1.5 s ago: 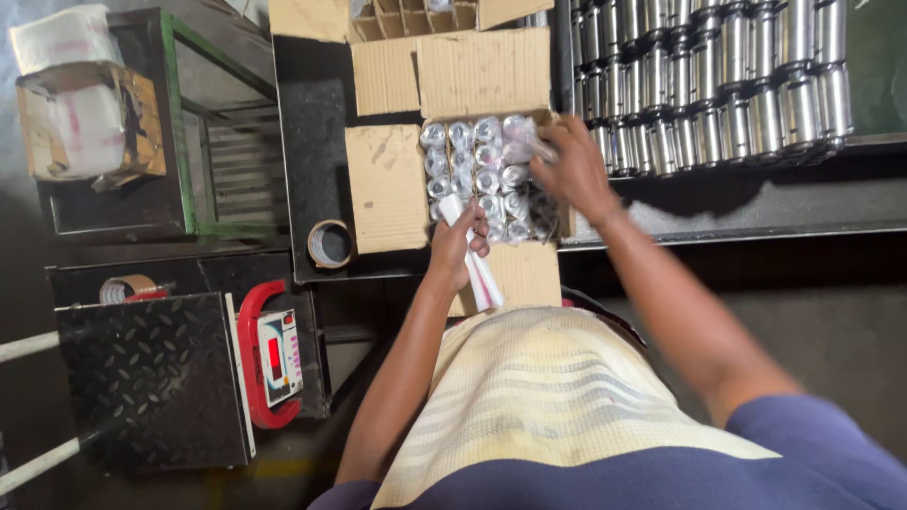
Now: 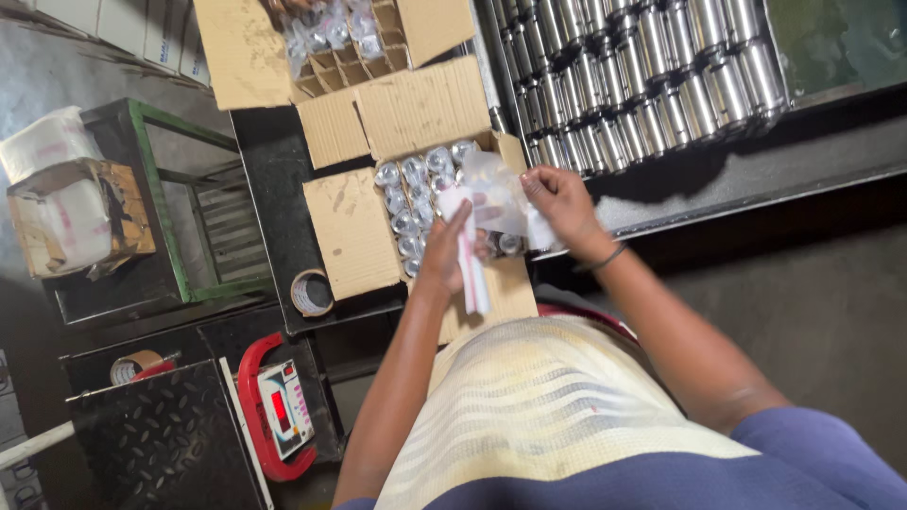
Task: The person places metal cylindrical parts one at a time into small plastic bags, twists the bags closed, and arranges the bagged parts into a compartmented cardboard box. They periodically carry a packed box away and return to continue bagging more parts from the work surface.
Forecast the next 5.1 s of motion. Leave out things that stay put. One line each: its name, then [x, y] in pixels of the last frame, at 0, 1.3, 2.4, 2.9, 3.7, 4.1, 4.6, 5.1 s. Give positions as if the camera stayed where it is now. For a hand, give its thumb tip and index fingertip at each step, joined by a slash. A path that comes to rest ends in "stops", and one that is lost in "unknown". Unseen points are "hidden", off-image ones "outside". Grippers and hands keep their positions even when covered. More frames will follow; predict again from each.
white cardboard box with blue logo: [442, 205] [442, 205] [450, 265] [442, 266] [458, 257] [458, 262] [453, 264] [446, 270]
roll of brown packing tape: [312, 292] [312, 292] [312, 292] [312, 292] [312, 292] [424, 222] [460, 246] [447, 184]
bundle of small plastic bags: [465, 252] [434, 262] [357, 271] [400, 291] [422, 322] [437, 314] [428, 314] [436, 303]
left hand: [480, 212]/[481, 204] [435, 215]/[443, 216] [407, 280]/[340, 265] [416, 264]/[410, 233] [472, 285]/[457, 265] [487, 280]/[468, 263] [482, 285]/[467, 263] [479, 269]/[447, 274]
right hand: [512, 196]/[513, 203] [514, 218]/[507, 192] [508, 246]/[547, 170] [459, 310]/[474, 255] [367, 287]/[353, 270] [446, 251]/[442, 237] [455, 234]/[458, 226] [419, 204]/[430, 189]

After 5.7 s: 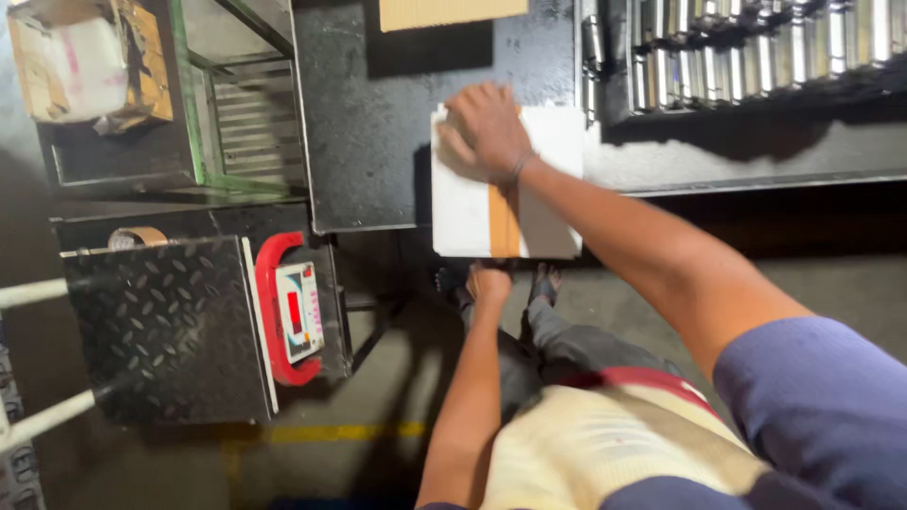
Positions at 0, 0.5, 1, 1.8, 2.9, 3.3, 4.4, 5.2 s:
white cardboard box with blue logo: [507, 181] [507, 181] [507, 181] [494, 203] [134, 369] [220, 332] outside outside
roll of brown packing tape: [496, 269] [463, 277] [427, 286] [307, 245] stops
bundle of small plastic bags: [486, 250] [489, 267] [403, 349] [458, 291] [194, 401] [426, 397] outside outside
left hand: [517, 246]/[496, 249] [505, 269]/[497, 264] [419, 321]/[420, 318] [462, 286]/[475, 286] [167, 385]/[166, 376] [291, 334]/[296, 330] outside/[891, 397] outside
right hand: [443, 157]/[455, 137] [511, 241]/[503, 249] [438, 281]/[439, 279] [546, 91]/[524, 109] [90, 199]/[106, 222] [110, 225]/[126, 239] outside outside

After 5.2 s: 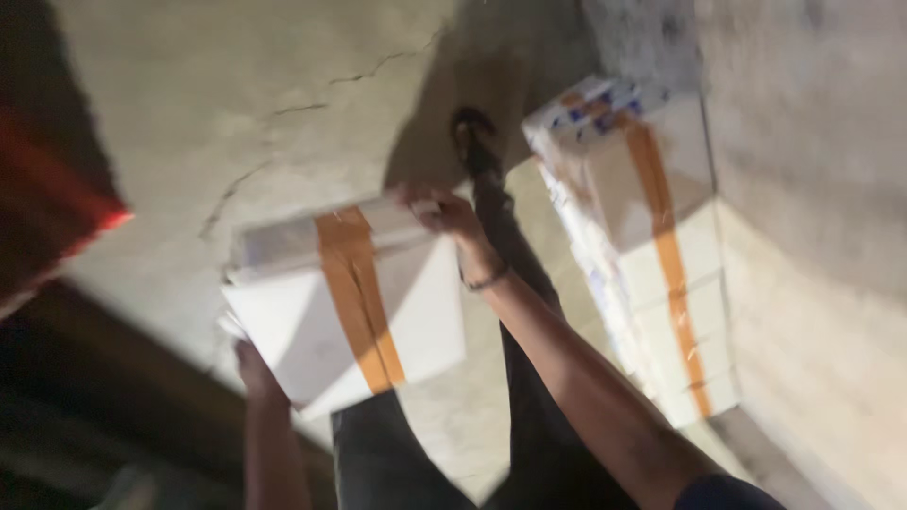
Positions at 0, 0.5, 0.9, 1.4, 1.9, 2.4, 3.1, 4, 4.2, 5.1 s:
white cardboard box with blue logo: [347, 305] [551, 92] [537, 108] hidden hidden hidden hidden hidden hidden hidden
bundle of small plastic bags: [231, 323] [527, 159] [539, 316] [553, 490] outside outside outside outside outside outside
left hand: [241, 309]/[266, 288] [550, 159]/[537, 158] [475, 414]/[461, 412] outside outside outside outside outside outside outside
right hand: [419, 225]/[398, 200] [602, 112]/[610, 108] [543, 255]/[551, 252] [568, 505]/[574, 492] outside outside outside outside outside outside

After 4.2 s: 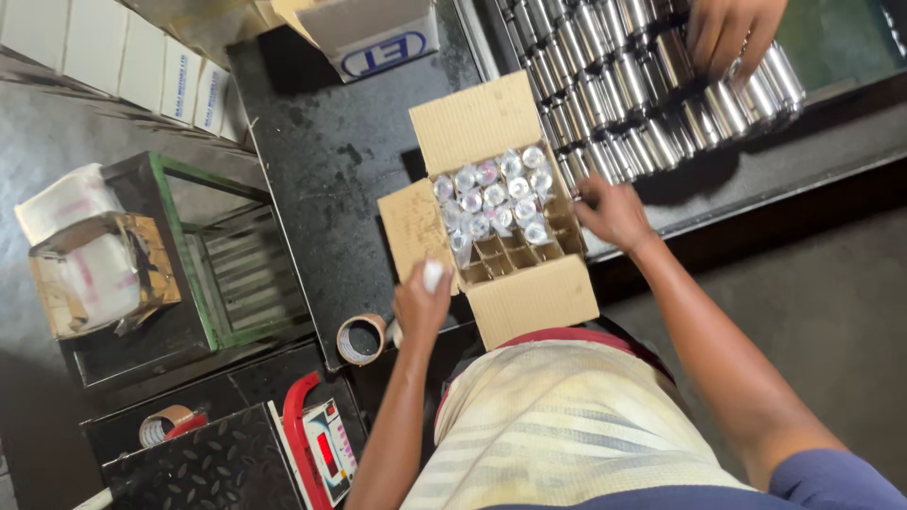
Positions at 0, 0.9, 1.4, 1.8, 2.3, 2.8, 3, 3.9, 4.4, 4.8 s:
bundle of small plastic bags: [428, 283] [420, 254] [420, 260] [456, 291] [498, 261] [504, 235] [519, 236] [536, 244] [539, 274] [542, 280]
small clear plastic bag: hidden hidden hidden hidden [542, 219] [533, 217] [549, 220] [503, 249] [503, 242] [491, 266]
steel cylindrical part: hidden hidden hidden hidden hidden [694, 124] [694, 124] [583, 228] [555, 240] [560, 264]
left hand: [452, 271]/[433, 262] [450, 246]/[429, 192] [441, 252]/[422, 202] [434, 255]/[443, 237] [498, 211]/[507, 207] [523, 233]/[512, 231] [539, 233]/[526, 234] [565, 240]/[567, 253] [545, 264]/[546, 255] [558, 274]/[561, 283]
right hand: [571, 204]/[579, 184] [537, 187]/[552, 160] [537, 197]/[546, 171] [540, 193]/[551, 174] [543, 210]/[540, 220] [625, 186]/[656, 152] [643, 159]/[676, 134] [592, 222]/[577, 198] [550, 237]/[544, 222] [548, 276]/[537, 260]

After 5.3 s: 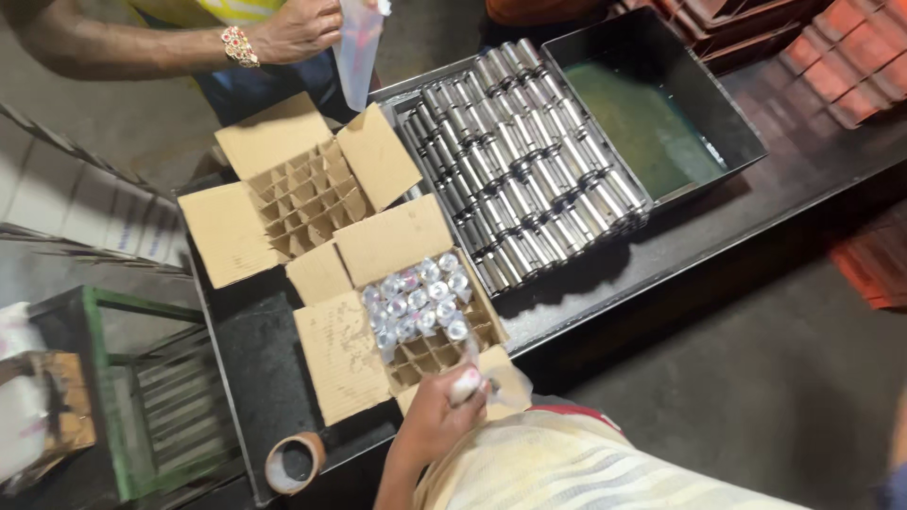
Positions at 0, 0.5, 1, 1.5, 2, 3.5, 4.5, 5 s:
bundle of small plastic bags: [465, 385] [498, 390] [386, 443] [382, 456] [432, 391] [450, 359] [378, 435] [409, 423]
small clear plastic bag: [502, 382] [546, 389] [441, 363] hidden hidden [398, 381] stops
steel cylindrical part: [478, 359] [479, 357] [479, 356] hidden hidden [398, 381] stops
small clear plastic bag: hidden hidden hidden hidden hidden [455, 337] [392, 363] [392, 363]
steel cylindrical part: hidden hidden hidden hidden hidden [483, 348] [392, 363] [392, 363]
left hand: [492, 392]/[489, 397] [526, 394]/[524, 402] [389, 402]/[382, 396] [387, 428]/[391, 418] [426, 366]/[427, 354] [462, 355]/[459, 348] [374, 406]/[380, 396] [402, 395]/[411, 384]
right hand: [756, 49]/[760, 20] [548, 321]/[531, 318] [462, 369]/[460, 349] [664, 320]/[676, 312] [511, 368]/[511, 349] [500, 341]/[497, 334] [528, 253]/[544, 223] [885, 149]/[900, 146]

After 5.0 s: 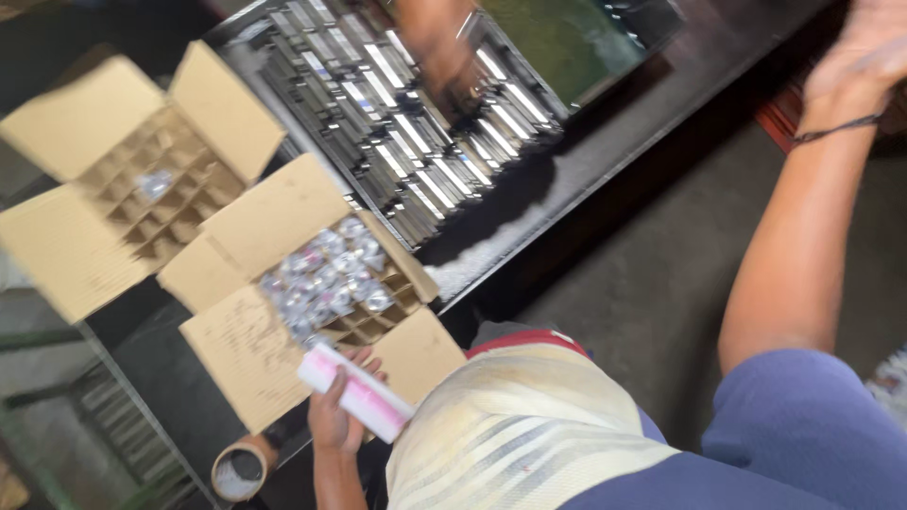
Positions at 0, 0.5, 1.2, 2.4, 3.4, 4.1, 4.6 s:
bundle of small plastic bags: [356, 392] [370, 378] [394, 333] [353, 347] [391, 325] [330, 325] [344, 303]
small clear plastic bag: hidden hidden [371, 296] [383, 324] [312, 314] stops
steel cylindrical part: hidden hidden hidden [376, 313] [312, 314] stops
small clear plastic bag: hidden hidden hidden hidden [368, 289] [367, 314] [374, 289]
steel cylindrical part: hidden hidden hidden hidden hidden [461, 177] [428, 260]
left hand: [341, 368]/[351, 353] [366, 343]/[368, 334] [367, 310]/[363, 294] [353, 316]/[356, 309] [371, 300]/[374, 285] [345, 328]/[340, 340] [362, 306]/[362, 306]

